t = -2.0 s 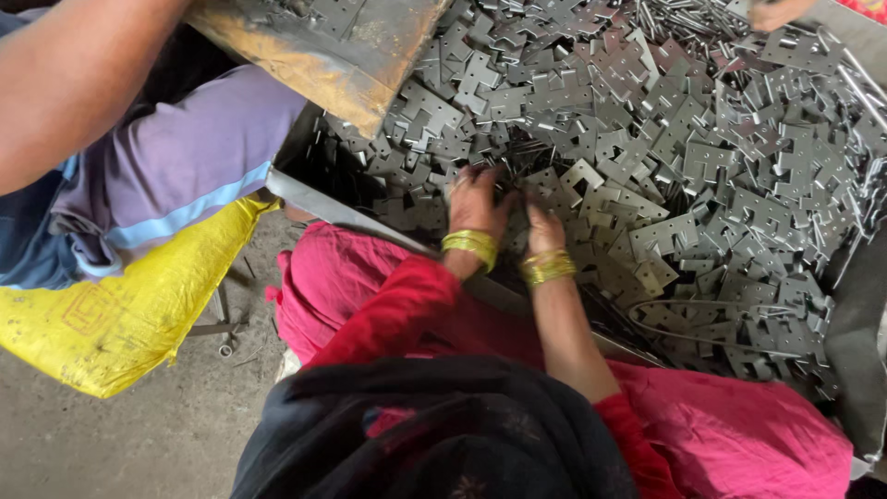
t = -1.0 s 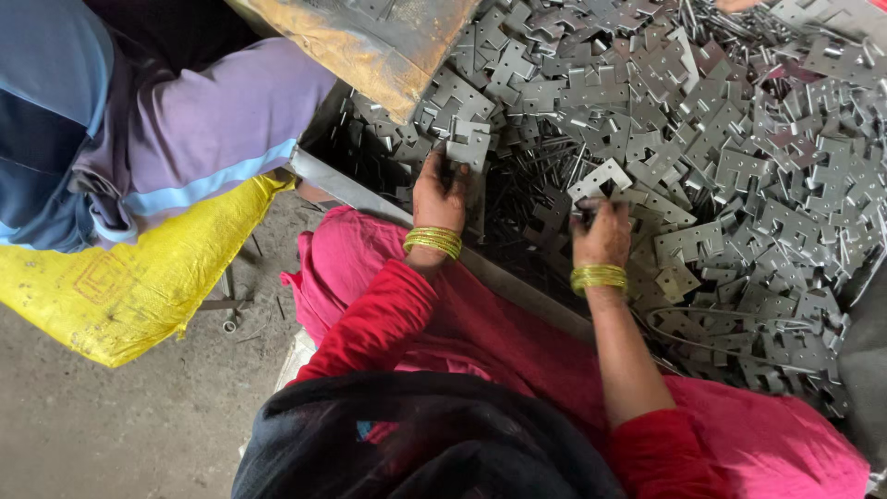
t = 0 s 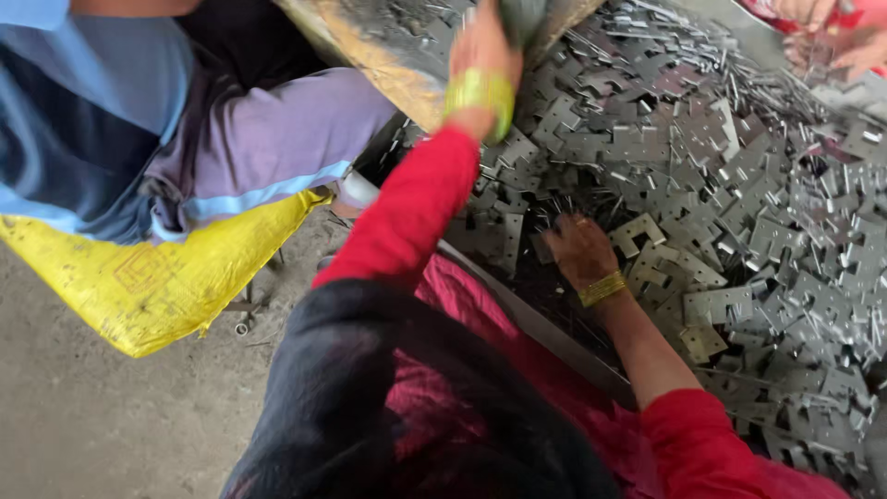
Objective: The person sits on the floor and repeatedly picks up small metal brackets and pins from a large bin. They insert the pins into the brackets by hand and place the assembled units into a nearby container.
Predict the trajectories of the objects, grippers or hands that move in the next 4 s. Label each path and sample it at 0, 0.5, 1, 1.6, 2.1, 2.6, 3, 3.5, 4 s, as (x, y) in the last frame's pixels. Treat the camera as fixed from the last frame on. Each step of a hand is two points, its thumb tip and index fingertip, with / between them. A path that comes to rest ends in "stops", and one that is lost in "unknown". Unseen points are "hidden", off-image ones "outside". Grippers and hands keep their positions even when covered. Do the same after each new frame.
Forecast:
steel hinge bracket: hidden (650, 306) (602, 296) (585, 304) (600, 267) (573, 130) hidden hidden hidden
steel hinge bracket: (638, 234) (638, 234) (638, 234) (638, 234) (638, 234) (642, 219) (645, 207) (624, 223) (638, 217)
left hand: (504, 49)/(492, 7) (619, 224)/(619, 215) (534, 218)/(530, 220) (533, 175)/(533, 164) (568, 294)/(591, 271) (540, 158)/(530, 149) (578, 163)/(579, 113) (551, 263)/(567, 241) (511, 134)/(518, 121)
right hand: (555, 242)/(556, 241) (683, 292)/(679, 280) (628, 283)/(632, 280) (610, 286)/(604, 274) (596, 259)/(583, 251) (622, 232)/(634, 222) (633, 227)/(640, 208) (603, 207)/(593, 201) (621, 229)/(622, 218)

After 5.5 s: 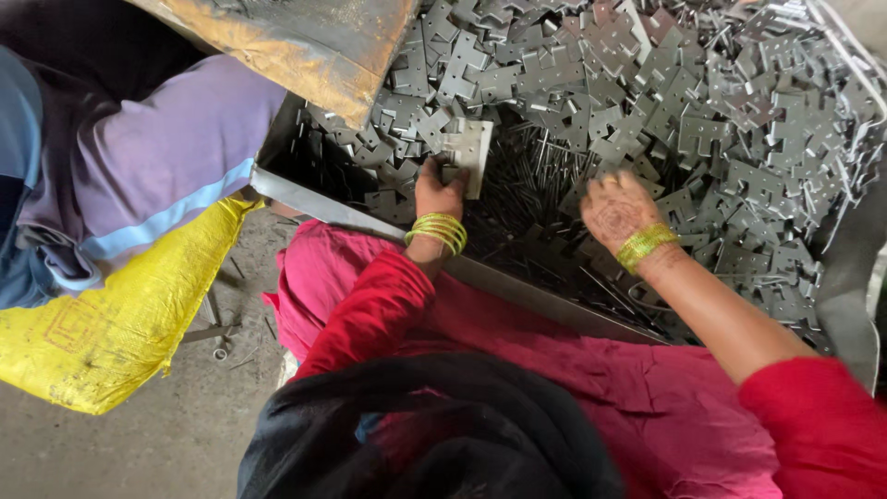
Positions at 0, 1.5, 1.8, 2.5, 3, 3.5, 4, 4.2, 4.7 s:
steel hinge bracket: hidden (583, 173) (518, 150) (398, 19) outside hidden hidden hidden hidden
steel hinge bracket: hidden hidden hidden hidden (624, 197) (527, 143) (572, 131) (568, 190) (575, 193)
left hand: (467, 172)/(456, 162) (440, 109)/(437, 102) (494, 150)/(482, 137) (384, 37)/(383, 31) (550, 192)/(544, 190) (452, 152)/(443, 142) (464, 93)/(458, 105) (476, 83)/(473, 96) (521, 160)/(521, 147)
right hand: (625, 189)/(626, 183) (601, 140)/(595, 143) (543, 169)/(525, 165) (580, 218)/(618, 203) (607, 204)/(620, 200) (525, 156)/(527, 147) (560, 153)/(562, 149) (582, 174)/(574, 175) (562, 190)/(556, 191)

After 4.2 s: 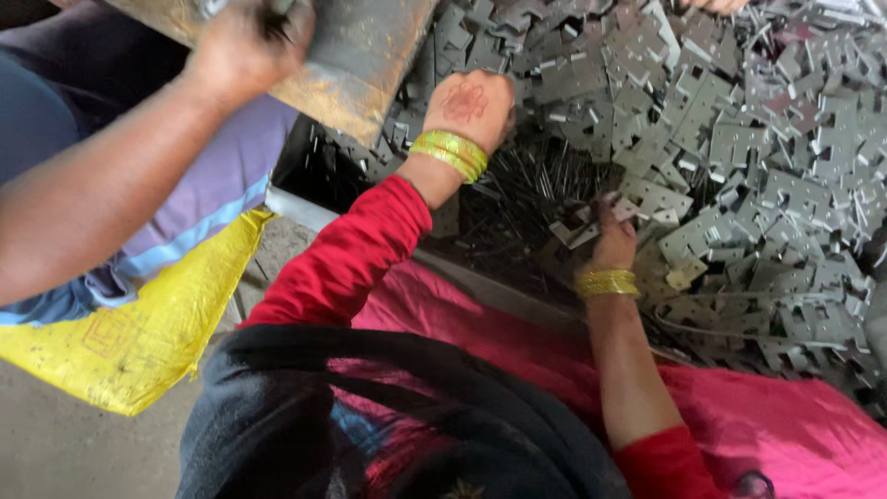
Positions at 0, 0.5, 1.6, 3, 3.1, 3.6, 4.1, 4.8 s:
steel hinge bracket: (589, 223) (597, 224) (435, 51) (352, 9) (352, 9) (352, 9) (352, 9) hidden
steel hinge bracket: hidden hidden hidden (644, 161) (615, 164) (567, 192) (484, 192) hidden
steel hinge leaf: hidden hidden hidden (464, 180) (463, 186) (541, 196) (465, 192) hidden
left hand: (496, 107)/(493, 119) (542, 185)/(542, 171) (420, 80)/(398, 51) (457, 154)/(449, 150) (455, 168)/(450, 157) (545, 203)/(535, 178) (479, 199)/(456, 177) outside
right hand: (607, 200)/(598, 200) (586, 215)/(579, 214) (676, 224)/(701, 251) (645, 144)/(644, 140) (632, 145)/(620, 149) (564, 189)/(553, 185) (612, 210)/(623, 201) (568, 222)/(576, 217)

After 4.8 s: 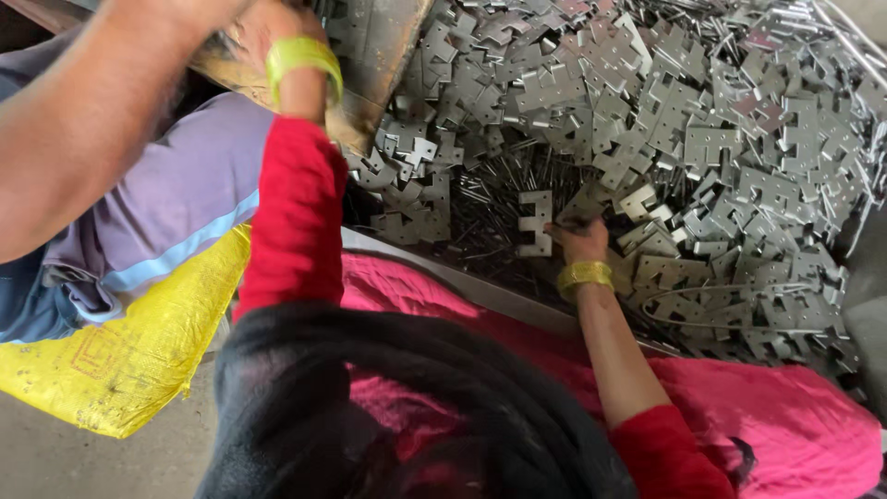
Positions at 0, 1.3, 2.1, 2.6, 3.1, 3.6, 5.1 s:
steel hinge bracket: (582, 208) hidden (575, 218) (516, 208) (460, 185) hidden hidden
left hand: outside (461, 147)/(453, 131) (561, 227)/(545, 204) (497, 222)/(487, 195) (454, 203)/(438, 179) (331, 17)/outside (499, 152)/(492, 141)
right hand: (555, 224)/(561, 218) (554, 179)/(555, 183) (576, 219)/(560, 219) (642, 213)/(652, 220) (544, 151)/(556, 154) (568, 192)/(586, 178) (561, 216)/(548, 216)

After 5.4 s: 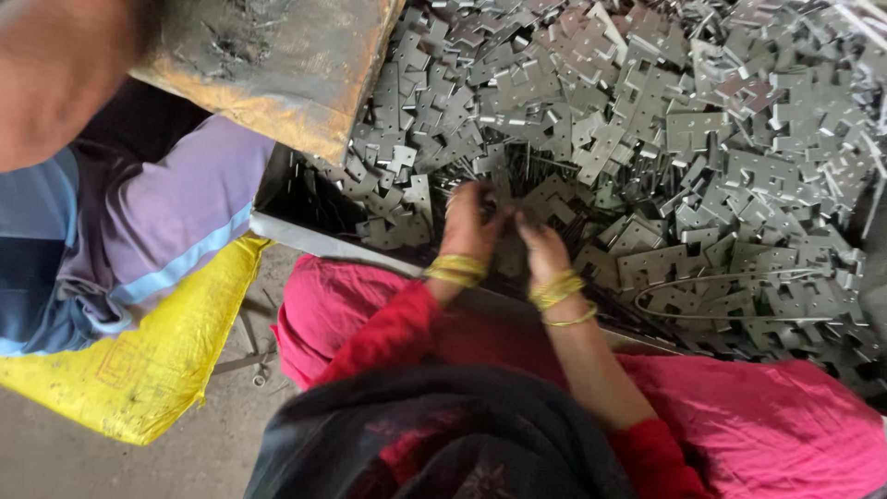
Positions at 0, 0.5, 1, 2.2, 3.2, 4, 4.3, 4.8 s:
steel hinge bracket: (510, 236) (412, 79) (330, 32) stops
steel hinge bracket: hidden hidden (618, 230) (510, 189) (539, 206) (456, 173) (451, 170) (354, 97)
steel hinge leaf: hidden hidden hidden (412, 184) (482, 203) (442, 178) hidden hidden
left hand: (513, 214)/(502, 191) (402, 96)/(381, 66) (378, 84)/(380, 63) (415, 190)/(408, 186) (475, 182)/(471, 173) (448, 206)/(448, 201) (442, 186)/(420, 154) (258, 4)/outside
right hand: (525, 211)/(513, 208) (535, 187)/(559, 180) (625, 239)/(638, 226) (522, 203)/(524, 196) (530, 212)/(533, 197) (448, 180)/(449, 167) (543, 234)/(548, 200) (619, 179)/(624, 174)

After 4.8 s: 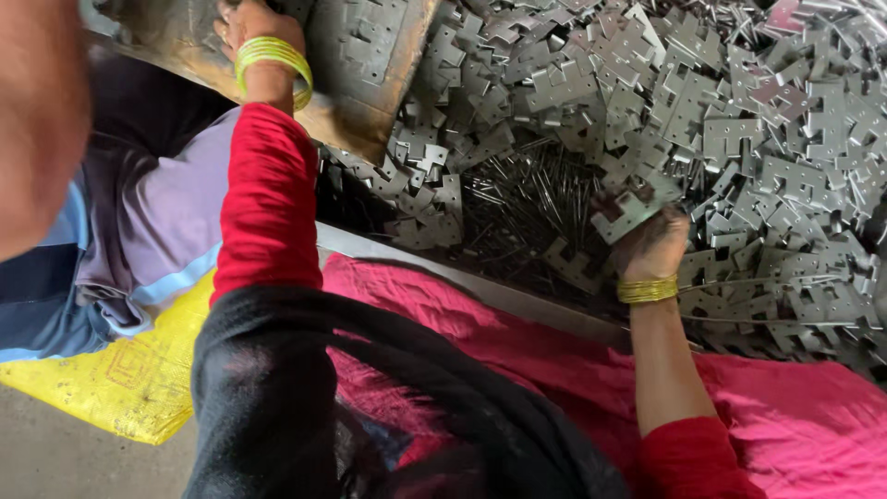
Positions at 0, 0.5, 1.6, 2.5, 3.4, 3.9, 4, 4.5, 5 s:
steel hinge bracket: (389, 114) (288, 34) (288, 34) (288, 34) hidden hidden hidden hidden hidden
steel hinge bracket: (632, 209) hidden (587, 249) (509, 222) (528, 232) (480, 206) (493, 213) (417, 128) (343, 45)
steel hinge leaf: hidden (447, 213) (531, 209) hidden hidden hidden hidden hidden hidden
left hand: (293, 18)/outside (437, 215)/(421, 188) (542, 197)/(538, 183) (502, 237)/(485, 220) (519, 249)/(503, 229) (486, 231)/(476, 217) (490, 232)/(478, 218) (337, 41)/(319, 14) (437, 213)/(439, 207)
right hand: (648, 201)/(648, 196) (547, 206)/(560, 204) (596, 227)/(583, 226) (651, 254)/(648, 226) (598, 258)/(607, 231) (566, 174)/(572, 182) (560, 178)/(567, 186) (585, 187)/(605, 187) (569, 204)/(584, 194)

